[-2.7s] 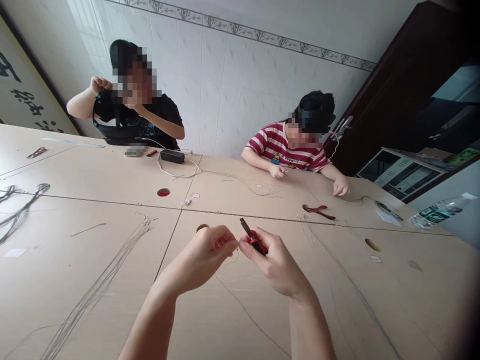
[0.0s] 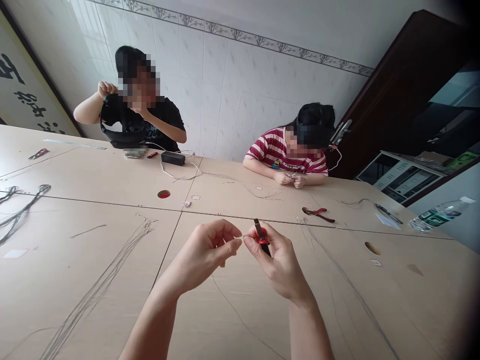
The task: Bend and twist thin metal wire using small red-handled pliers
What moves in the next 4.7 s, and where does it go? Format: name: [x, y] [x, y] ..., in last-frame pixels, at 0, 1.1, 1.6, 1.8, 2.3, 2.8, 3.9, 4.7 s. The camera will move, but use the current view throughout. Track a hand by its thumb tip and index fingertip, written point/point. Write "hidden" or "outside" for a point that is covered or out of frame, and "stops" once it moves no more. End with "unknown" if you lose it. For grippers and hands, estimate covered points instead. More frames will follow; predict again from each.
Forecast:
red and black pliers: [263, 240] [262, 239] [268, 236] [264, 236] [264, 234] [270, 232] [268, 235] [269, 236]
left hand: [241, 239]/[241, 243] [237, 237]/[237, 246] [239, 239]/[237, 250] [240, 236]/[238, 247] [239, 227]/[239, 237] [244, 235]/[243, 246] stops
right hand: [247, 237]/[249, 246] [246, 236]/[250, 246] [252, 233]/[253, 244] [248, 232]/[250, 244] [248, 228]/[248, 239] [255, 227]/[255, 237] [251, 232]/[254, 245] [251, 233]/[255, 246]

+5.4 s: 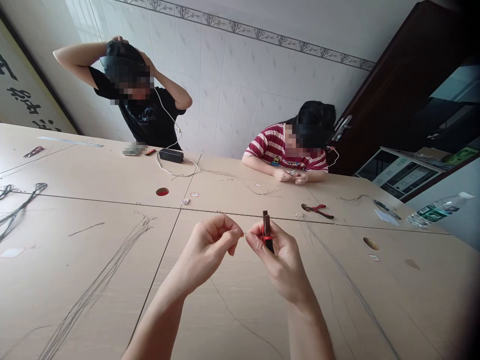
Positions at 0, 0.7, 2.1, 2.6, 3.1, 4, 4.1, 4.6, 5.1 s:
left hand: [238, 229]/[236, 244] [238, 227]/[235, 243] [243, 226]/[240, 239] [243, 237]/[245, 236] [240, 234]/[239, 244] [237, 233]/[239, 242] [236, 234]/[239, 243] [239, 231]/[240, 241] [241, 238]/[241, 236]

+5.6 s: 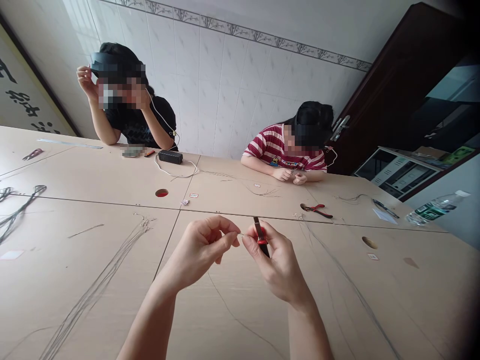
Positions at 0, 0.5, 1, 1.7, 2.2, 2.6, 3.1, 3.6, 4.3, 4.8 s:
left hand: [232, 236]/[238, 239] [233, 234]/[237, 241] [232, 236]/[238, 242] [232, 232]/[238, 234] [234, 230]/[235, 246] [234, 231]/[233, 246] [226, 226]/[235, 235] [230, 235]/[225, 247] [232, 233]/[226, 245] [232, 232]/[228, 243]

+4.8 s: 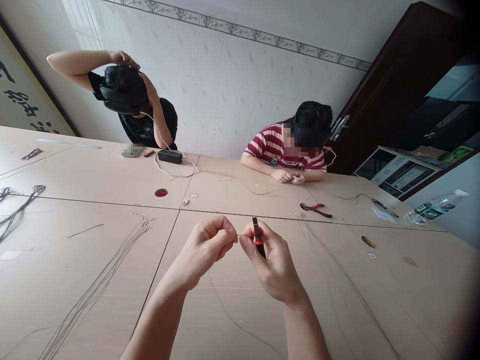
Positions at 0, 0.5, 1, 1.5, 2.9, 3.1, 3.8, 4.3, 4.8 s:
left hand: [232, 232]/[227, 243] [231, 228]/[227, 243] [239, 237]/[236, 239] [238, 236]/[238, 241] [240, 240]/[238, 243] [240, 239]/[238, 244] [230, 219]/[242, 229] [237, 224]/[237, 242] [238, 229]/[231, 246]

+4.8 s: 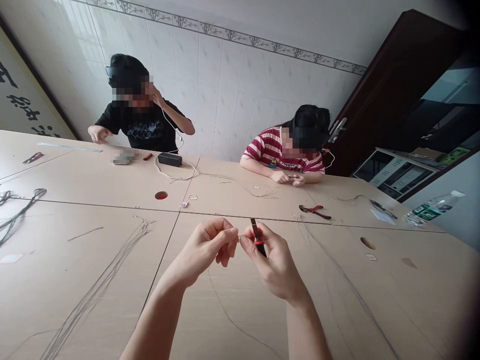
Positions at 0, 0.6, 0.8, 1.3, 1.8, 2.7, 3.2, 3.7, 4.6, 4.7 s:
red and black pliers: [259, 241] [258, 239] [261, 238] [272, 232] [267, 234] [294, 248] [288, 235] [271, 235] [276, 241] [279, 241]
thin metal wire: [217, 296] [217, 295] [218, 294] [226, 307] [187, 250] [267, 286] [256, 275] [215, 248] [255, 280] [257, 270]
left hand: [237, 230]/[230, 247] [239, 229]/[234, 246] [239, 223]/[239, 248] [255, 254]/[251, 293] [118, 213]/[132, 215] [242, 227]/[255, 244] [260, 295]/outside [156, 265]/[213, 297] [257, 239]/[260, 277] [262, 245]/[264, 287]
right hand: [244, 235]/[252, 249] [243, 235]/[246, 244] [246, 233]/[251, 244] [256, 227]/[259, 239] [252, 229]/[257, 242] [275, 235]/[276, 248] [274, 226]/[273, 237] [258, 226]/[259, 240] [262, 231]/[262, 242] [264, 230]/[265, 241]

